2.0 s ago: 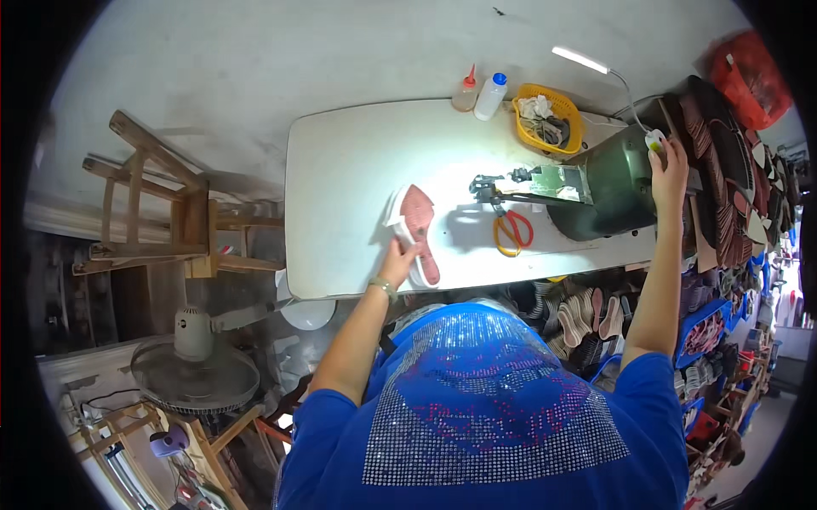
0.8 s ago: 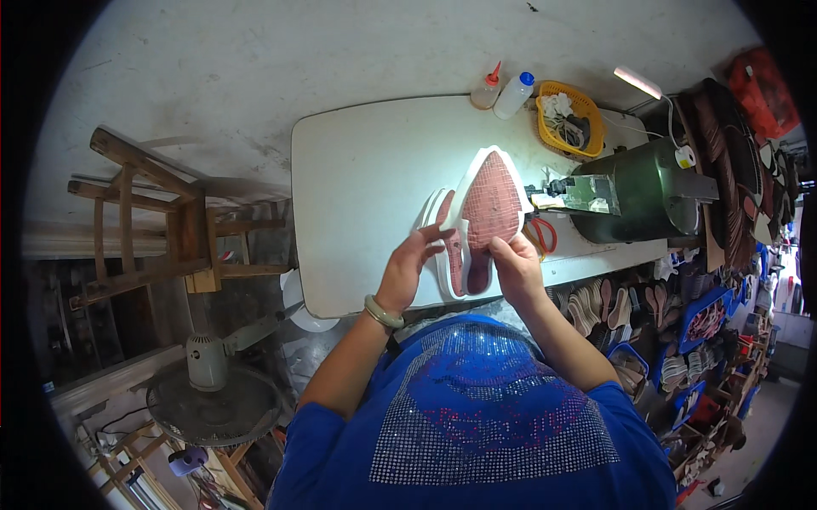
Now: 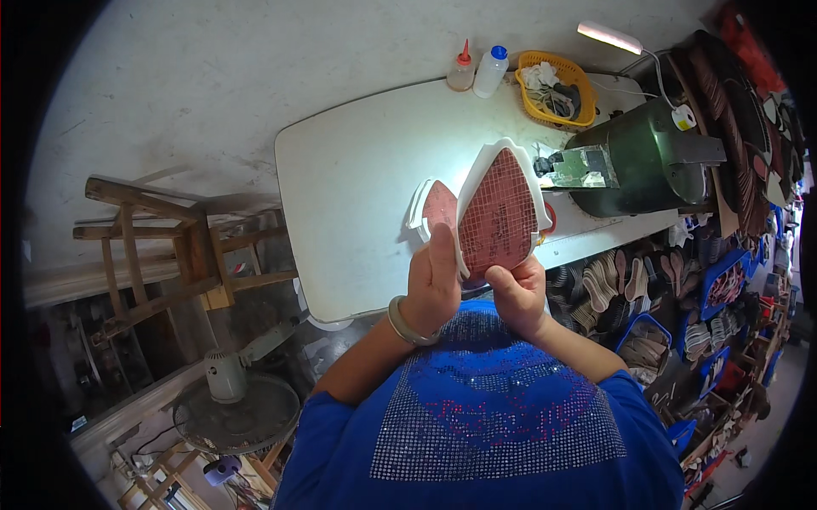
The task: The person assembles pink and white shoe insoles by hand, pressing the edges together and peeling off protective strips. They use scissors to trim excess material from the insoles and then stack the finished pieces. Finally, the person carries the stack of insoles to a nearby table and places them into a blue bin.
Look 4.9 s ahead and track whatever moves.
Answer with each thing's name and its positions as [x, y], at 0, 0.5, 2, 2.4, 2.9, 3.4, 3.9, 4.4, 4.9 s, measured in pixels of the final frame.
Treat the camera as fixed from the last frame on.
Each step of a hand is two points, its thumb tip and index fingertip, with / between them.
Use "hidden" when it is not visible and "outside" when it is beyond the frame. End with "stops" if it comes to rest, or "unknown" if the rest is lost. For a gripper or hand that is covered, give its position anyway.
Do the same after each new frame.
pink insole with white edging: [495, 223] [518, 208] [515, 192] [501, 175] [491, 169] [489, 173] [493, 187] [510, 209] [524, 217]
left hand: [443, 232]/[480, 234] [471, 215]/[509, 221] [517, 182]/[520, 159] [507, 167]/[510, 160] [497, 160]/[499, 156] [492, 162]/[491, 155] [491, 174]/[486, 161] [508, 197]/[498, 175] [521, 204]/[505, 176]
right hand: [492, 270]/[481, 250] [509, 248]/[500, 232] [533, 210]/[517, 224] [529, 195]/[515, 208] [522, 184]/[517, 204] [521, 180]/[516, 200] [524, 180]/[517, 198] [533, 197]/[528, 214] [514, 249]/[509, 250]

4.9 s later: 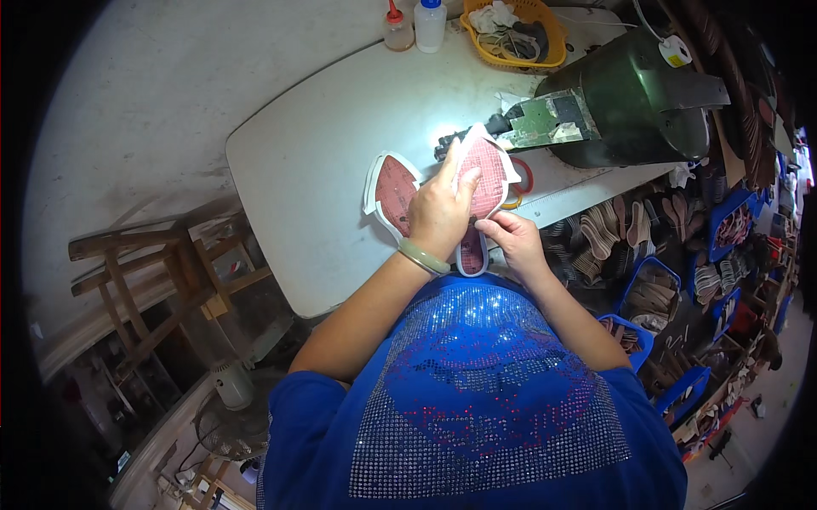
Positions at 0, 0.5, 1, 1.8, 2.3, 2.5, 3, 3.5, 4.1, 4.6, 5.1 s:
pink insole with white edging: [483, 189] [478, 174] [471, 169] [405, 238] [371, 260] [329, 225] stops
pink insole with white edging: [397, 200] [397, 200] [397, 200] [397, 200] [397, 200] [397, 200] [402, 207] [379, 225] [372, 262] [367, 272] [413, 240]
left hand: [477, 174]/[456, 143] [475, 157]/[448, 122] [460, 145]/[443, 125] [398, 231]/[419, 206] [364, 239]/[388, 215] [315, 200]/[318, 187] [402, 221]/[394, 217] [352, 205]/[392, 183] [373, 272]/[400, 239] [387, 258]/[395, 226] [411, 231]/[438, 219]
right hand: [478, 224]/[475, 225] [487, 198]/[484, 207] [489, 183]/[480, 183] [426, 265]/[442, 266] [375, 191]/[374, 215] [416, 192]/[420, 194] [414, 210]/[420, 210] [413, 240]/[400, 222] [418, 294]/[412, 260] [431, 225]/[436, 212] [452, 217]/[455, 163]

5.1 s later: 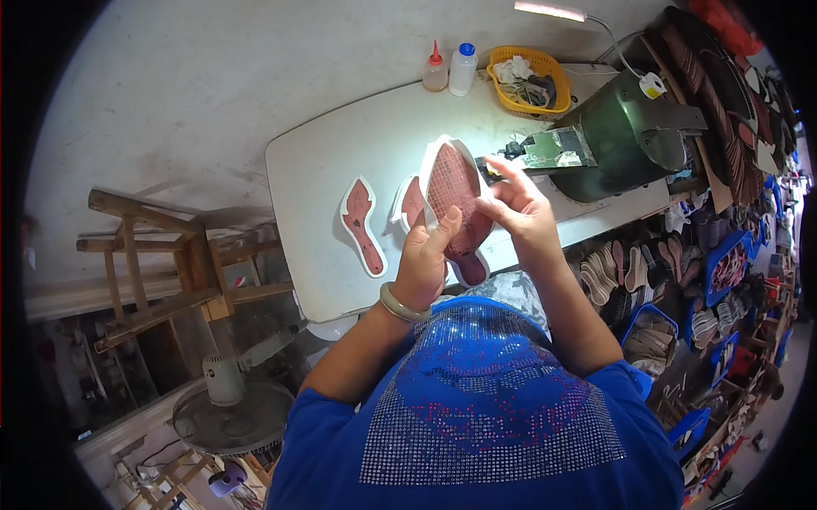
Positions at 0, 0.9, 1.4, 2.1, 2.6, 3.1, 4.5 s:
pink insole with white edging: [456, 204] [505, 163] [506, 141] [491, 115] [499, 137] [505, 161] [471, 161]
left hand: [449, 209]/[469, 206] [486, 188]/[483, 155] [490, 170]/[495, 149] [468, 153]/[470, 151] [465, 160]/[465, 155] [470, 178]/[463, 165] [443, 206]/[457, 185]
right hand: [482, 202]/[484, 166] [508, 216]/[496, 233] [517, 196]/[498, 208] [499, 169]/[493, 186] [500, 164]/[492, 183] [507, 170]/[501, 188] [462, 238]/[474, 226]

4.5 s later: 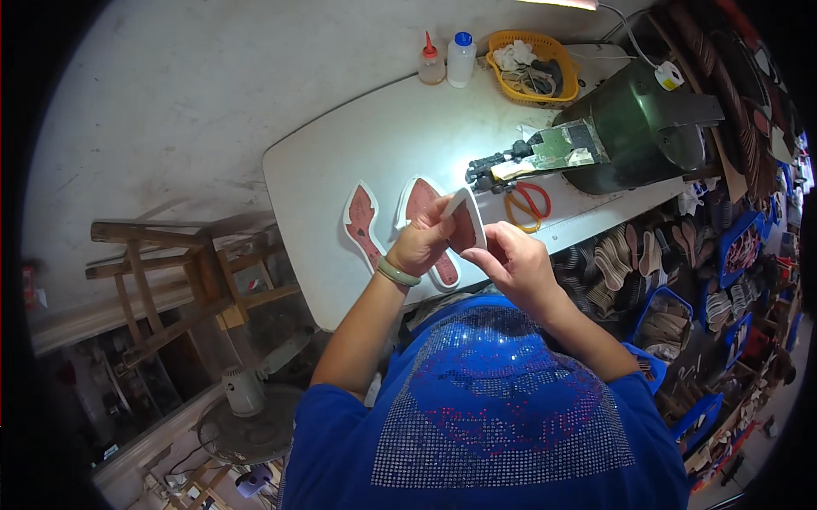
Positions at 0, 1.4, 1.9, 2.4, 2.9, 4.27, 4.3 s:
pink insole with white edging: [463, 226] [489, 282] [514, 308] [531, 311] [554, 307] [553, 242] [555, 243]
left hand: [446, 219]/[460, 194] [469, 254]/[471, 236] [462, 264]/[471, 251] [498, 256]/[505, 247] [560, 235]/[561, 237] [523, 221]/[534, 220] [524, 220]/[534, 221]
right hand: [467, 255]/[480, 240] [490, 261]/[484, 243] [490, 263]/[487, 266] [524, 262]/[511, 253] [565, 240]/[555, 229] [534, 238]/[545, 208] [536, 238]/[546, 208]

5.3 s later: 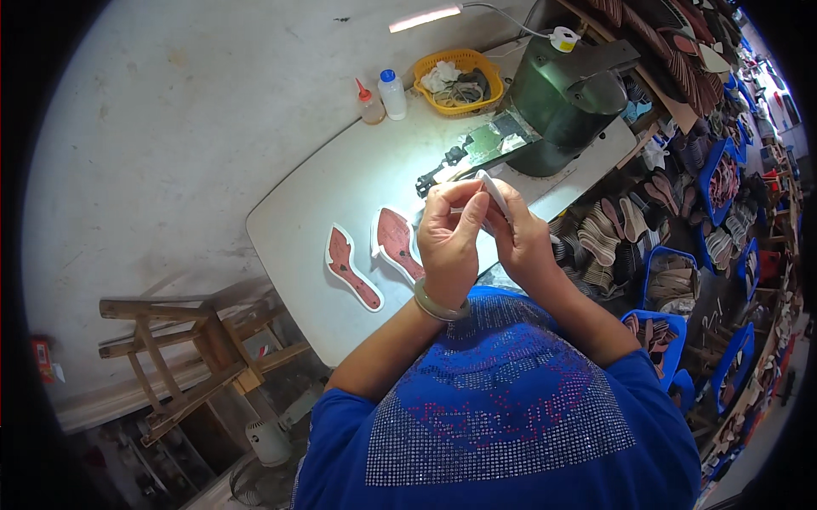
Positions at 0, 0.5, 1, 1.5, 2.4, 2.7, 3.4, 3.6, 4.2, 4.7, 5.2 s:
pink insole with white edging: [494, 204] [496, 211] [498, 203] [484, 210] [475, 216] [466, 229] [447, 252] [439, 262] [433, 273] [460, 282] [466, 297]
scissors with red and yellow handles: [483, 199] [483, 199] [483, 199] [483, 199] [483, 199] [483, 199] [483, 199] [483, 199] [471, 201] [471, 209] [487, 247]
left hand: [483, 200]/[480, 188] [474, 193]/[478, 191] [456, 200]/[468, 199] [456, 203]/[467, 206] [461, 201]/[469, 202] [450, 209]/[464, 197] [433, 237]/[436, 235] [425, 244]/[431, 245] [421, 256]/[428, 260] [449, 273]/[456, 274] [457, 287]/[464, 299]
right hand: [491, 209]/[491, 179] [492, 216]/[488, 183] [487, 210]/[480, 186] [481, 212]/[474, 193] [476, 227]/[471, 203] [464, 228]/[460, 206] [453, 214]/[455, 218] [448, 221]/[445, 234] [465, 212]/[478, 187] [473, 219]/[475, 196] [486, 238]/[480, 243]

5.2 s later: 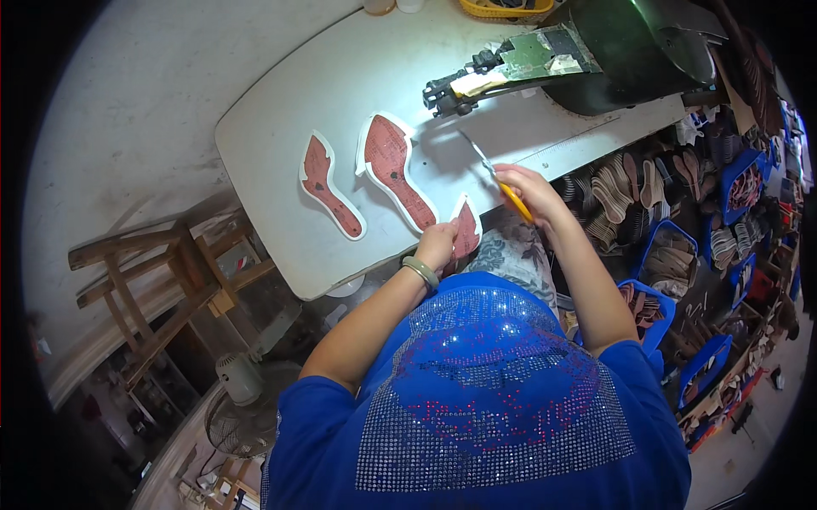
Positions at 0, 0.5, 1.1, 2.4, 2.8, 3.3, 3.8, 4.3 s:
pink insole with white edging: [465, 233] [465, 242] [463, 243] [461, 246] [464, 248] [467, 231] [375, 277] [340, 332]
scissors with red and yellow handles: [500, 182] [517, 221] [492, 190] [477, 195] [543, 181] [542, 211] [481, 225] [423, 259]
left hand: [455, 220]/[461, 235] [454, 227]/[465, 238] [449, 228]/[459, 240] [449, 228]/[460, 239] [455, 230]/[464, 241] [442, 210]/[470, 218] [359, 246]/[376, 249] [323, 300]/[338, 307]
right hand: [502, 171]/[492, 174] [529, 230]/[509, 195] [487, 203]/[495, 182] [477, 210]/[483, 186] [548, 196]/[546, 165] [546, 235]/[544, 177] [495, 275]/[477, 194] [470, 281]/[424, 236]

